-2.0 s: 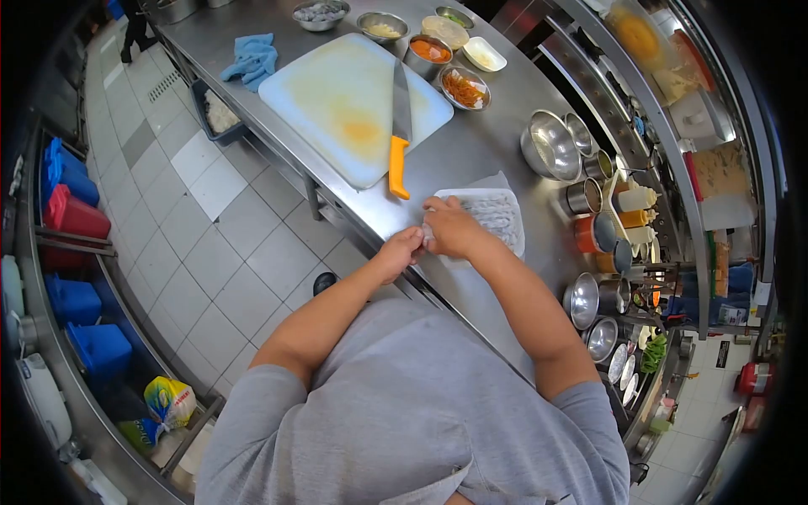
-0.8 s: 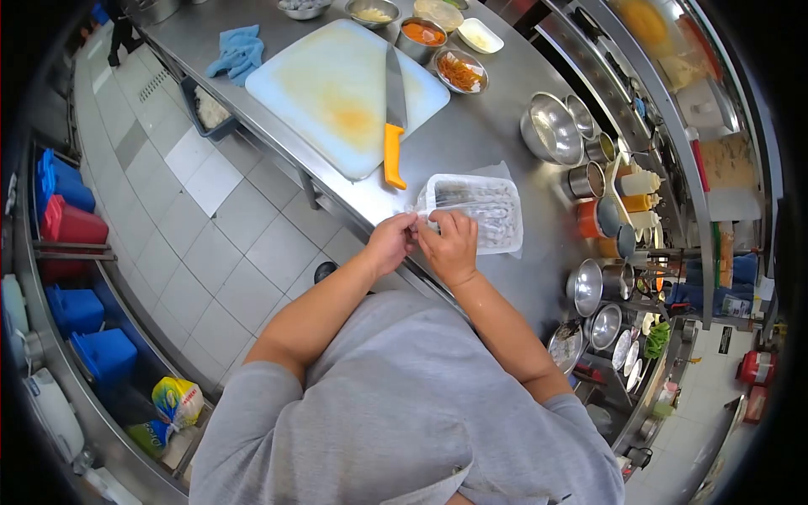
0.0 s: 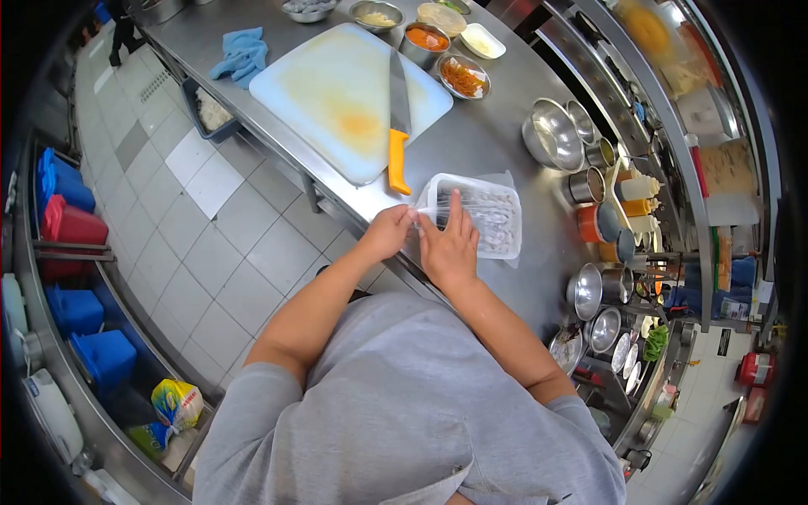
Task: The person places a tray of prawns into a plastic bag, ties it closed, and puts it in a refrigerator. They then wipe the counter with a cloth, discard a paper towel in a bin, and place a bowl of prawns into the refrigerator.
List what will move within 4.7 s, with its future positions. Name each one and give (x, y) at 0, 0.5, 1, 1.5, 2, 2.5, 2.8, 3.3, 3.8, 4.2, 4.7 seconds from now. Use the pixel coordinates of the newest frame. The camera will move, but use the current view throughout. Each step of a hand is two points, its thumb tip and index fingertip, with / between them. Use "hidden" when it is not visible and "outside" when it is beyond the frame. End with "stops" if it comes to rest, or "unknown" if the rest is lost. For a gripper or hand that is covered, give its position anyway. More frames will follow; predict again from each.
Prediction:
white tray of prawns in a clear plastic bag: (478, 217) (482, 218) (481, 217) (484, 219) (483, 219) (483, 221) (483, 220) (487, 220) (492, 212) (504, 222) (500, 229)
left hand: (413, 207)/(415, 220) (414, 211)/(414, 223) (419, 218)/(418, 225) (422, 225)/(423, 220) (433, 228)/(437, 233) (422, 221)/(420, 223) (424, 217)/(424, 219) (431, 225)/(429, 221) (465, 227)/(460, 234) (457, 230)/(449, 232) (447, 235)/(450, 239)
right hand: (427, 233)/(425, 212) (425, 222)/(422, 210) (428, 230)/(425, 227) (432, 223)/(431, 220) (447, 242)/(453, 230) (443, 249)/(447, 250) (445, 244)/(451, 245) (449, 240)/(448, 224) (488, 221)/(489, 221) (487, 230)/(486, 233) (451, 240)/(456, 241)

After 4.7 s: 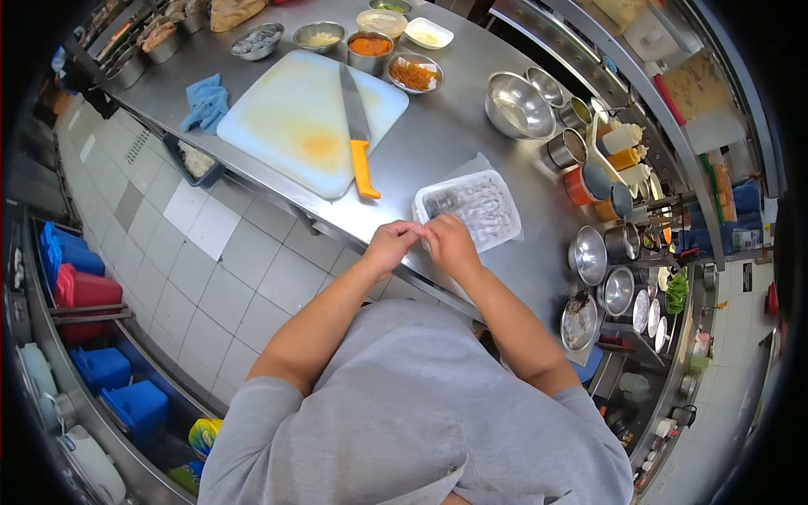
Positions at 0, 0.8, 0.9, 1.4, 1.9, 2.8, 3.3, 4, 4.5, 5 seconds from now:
white tray of prawns in a clear plastic bag: (471, 210) (475, 208) (476, 207) (475, 210) (476, 211) (474, 210) (486, 210) (484, 210) (508, 236) (382, 263)
left hand: (420, 227)/(425, 230) (413, 215)/(420, 218) (412, 215)/(417, 219) (412, 215)/(412, 214) (416, 220)/(417, 219) (417, 222)/(417, 226) (424, 224)/(418, 219) (442, 188)/(445, 189) (489, 215)/(494, 217) (341, 295)/(346, 264)
right hand: (423, 232)/(428, 231) (425, 219)/(418, 211) (426, 220)/(419, 213) (422, 221)/(422, 216) (424, 219)/(425, 213) (423, 218)/(422, 211) (461, 194)/(460, 183) (532, 211)/(529, 205) (543, 236)/(531, 226) (498, 224)/(457, 218)

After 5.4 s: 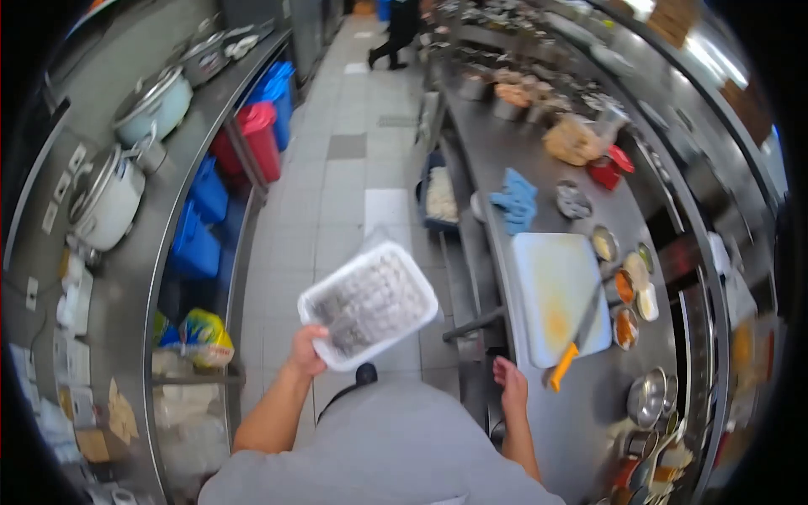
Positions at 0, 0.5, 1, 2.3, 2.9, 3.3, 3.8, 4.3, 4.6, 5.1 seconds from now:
white tray of prawns in a clear plastic bag: (369, 306) (351, 196) (330, 107) (344, 19) (346, 6) (355, 2) outside outside outside outside
grey refrigerator door: hidden hidden hidden (301, 8) (301, 8) (301, 8) (301, 8) (302, 1) outside outside
left hand: (326, 328)/(347, 307) (310, 205)/(328, 195) (299, 103)/(312, 105) (288, 43)/(288, 47) (309, 5)/(310, 7) (319, 1)/(319, 3) outside outside outside outside
right hand: (511, 361)/(500, 354) (363, 147)/(360, 148) (354, 89)/(341, 102) (358, 15)/(354, 19) (354, 2)/(353, 6) outside/(362, 3) outside outside outside outside

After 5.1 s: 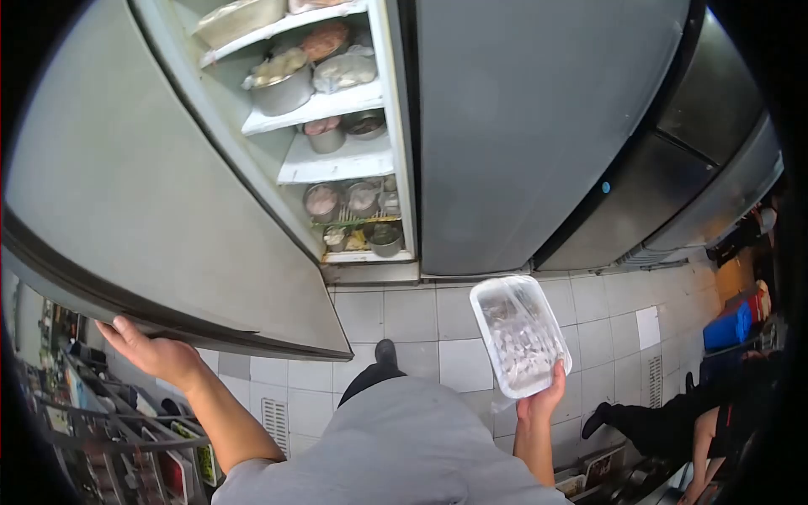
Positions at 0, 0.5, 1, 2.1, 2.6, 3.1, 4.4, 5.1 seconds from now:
white tray of prawns in a clear plastic bag: (519, 335) (455, 286) (447, 270) (340, 262) (296, 250) (302, 227) (336, 171) (370, 145)
grey refrigerator door: (158, 208) (146, 190) stops
steel bowl of prawns: (365, 124) (365, 124) (365, 124) (365, 124) (365, 124) (365, 124) (380, 230) (443, 301)
left hand: (112, 316)/(103, 303) (387, 333)/(389, 307) (428, 323)/(441, 304) (314, 308)/(327, 281) (279, 289)/(282, 268) (281, 262)/(293, 243) (315, 194)/(326, 184) (353, 145)/(358, 147)
right hand: (562, 359)/(546, 340) (512, 316)/(492, 293) (486, 315)/(482, 294) (485, 431)/(489, 429) (470, 432)/(474, 433) (460, 403)/(463, 400) (396, 273)/(401, 261) (440, 346)/(450, 336)

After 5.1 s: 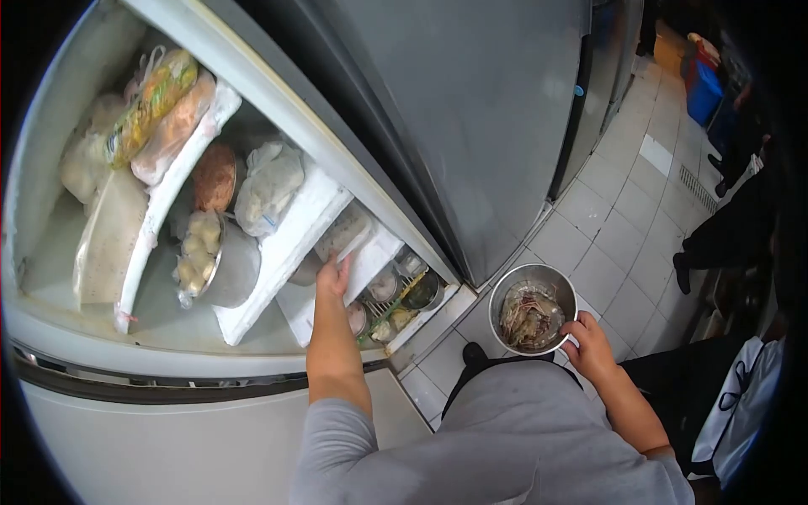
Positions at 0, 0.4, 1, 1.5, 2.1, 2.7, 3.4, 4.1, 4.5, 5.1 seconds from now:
grey refrigerator door: (202, 448) (202, 448) (202, 448) (202, 448) (202, 448) (202, 448) outside outside (163, 504) (159, 472)
steel bowl of prawns: (533, 309) (460, 307) (444, 300) (321, 246) (310, 244) (319, 212) (319, 212) hidden hidden (318, 264)
left hand: (330, 247)/(335, 245) (335, 251)/(337, 249) (395, 309)/(417, 308) (310, 268)/(316, 263) (304, 238)/(305, 234) outside outside outside outside outside
right hand: (559, 343)/(562, 328) (501, 335)/(500, 321) (481, 326)/(480, 314) (527, 332)/(529, 305) (565, 432)/(565, 431) (615, 352)/(617, 348) (588, 388)/(593, 378) (509, 372)/(512, 359) (330, 234)/(324, 221) (347, 269)/(343, 258)

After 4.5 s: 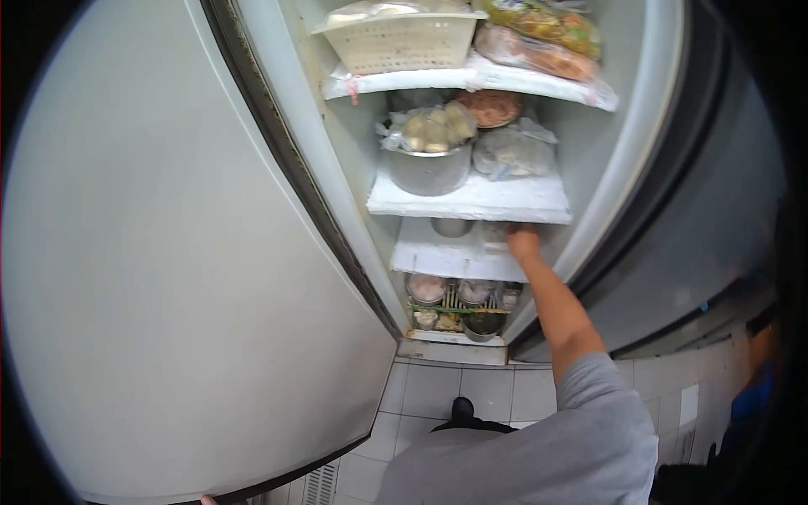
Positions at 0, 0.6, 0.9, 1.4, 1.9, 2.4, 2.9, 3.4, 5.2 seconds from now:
grey refrigerator door: (177, 290) (284, 244) (145, 219) (91, 311) (190, 300) (244, 332) (182, 445) (429, 378) hidden
steel bowl of prawns: hidden (505, 240) (463, 272) (405, 103) (410, 95) (406, 89) (399, 106) hidden hidden
left hand: (196, 493)/(195, 473) (200, 485)/(196, 459) (203, 478)/(198, 453) (213, 497)/(206, 473) outside/(213, 496) outside/(202, 495) (217, 480)/(203, 460) outside (204, 434)/(208, 440)
right hand: (512, 226)/(516, 213) (513, 264)/(520, 255) (499, 302)/(502, 285) (424, 112)/(441, 89) (407, 74)/(416, 55) (422, 77)/(424, 62) (484, 396)/(482, 361) outside (213, 318)/(221, 314)

